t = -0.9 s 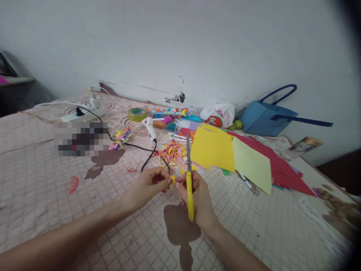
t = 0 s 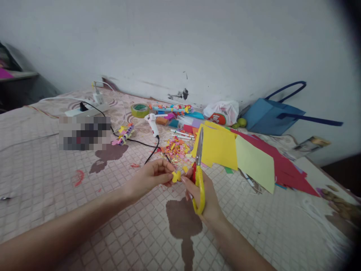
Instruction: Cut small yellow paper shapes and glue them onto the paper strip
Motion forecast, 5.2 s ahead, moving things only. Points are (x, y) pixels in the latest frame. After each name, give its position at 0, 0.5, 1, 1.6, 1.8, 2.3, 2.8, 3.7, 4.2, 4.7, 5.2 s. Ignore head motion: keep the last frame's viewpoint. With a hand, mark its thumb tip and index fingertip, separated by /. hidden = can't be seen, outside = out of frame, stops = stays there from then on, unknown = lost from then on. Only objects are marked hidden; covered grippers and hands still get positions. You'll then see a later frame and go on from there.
yellow-handled scissors: (199, 169) (206, 167) (212, 161) (217, 160) (214, 160) (191, 163) (191, 167) (190, 173) (185, 183) stops
small yellow paper cutout: (177, 177) (160, 157) (143, 154) (143, 154) (143, 154) (143, 154) (143, 154) (143, 154) hidden hidden hidden
small yellow paper square: (186, 169) (186, 169) (186, 169) (190, 170) (188, 168) (173, 170) (173, 173) (166, 160) (155, 151) stops
left hand: (176, 176)/(174, 173) (160, 160)/(159, 158) (147, 149)/(149, 147) (184, 170)/(186, 170) (184, 169)/(180, 167) (177, 175)/(173, 170) (177, 177)/(174, 173) (171, 161)/(167, 165) (164, 151)/(160, 154) stops
right hand: (182, 177)/(187, 178) (190, 174)/(195, 174) (197, 167)/(202, 169) (202, 165)/(207, 167) (199, 166)/(204, 169) (176, 171)/(183, 172) (178, 173)/(183, 174) (182, 178)/(183, 184) (176, 189)/(182, 196) (173, 188)/(183, 195) (173, 193)/(183, 196)

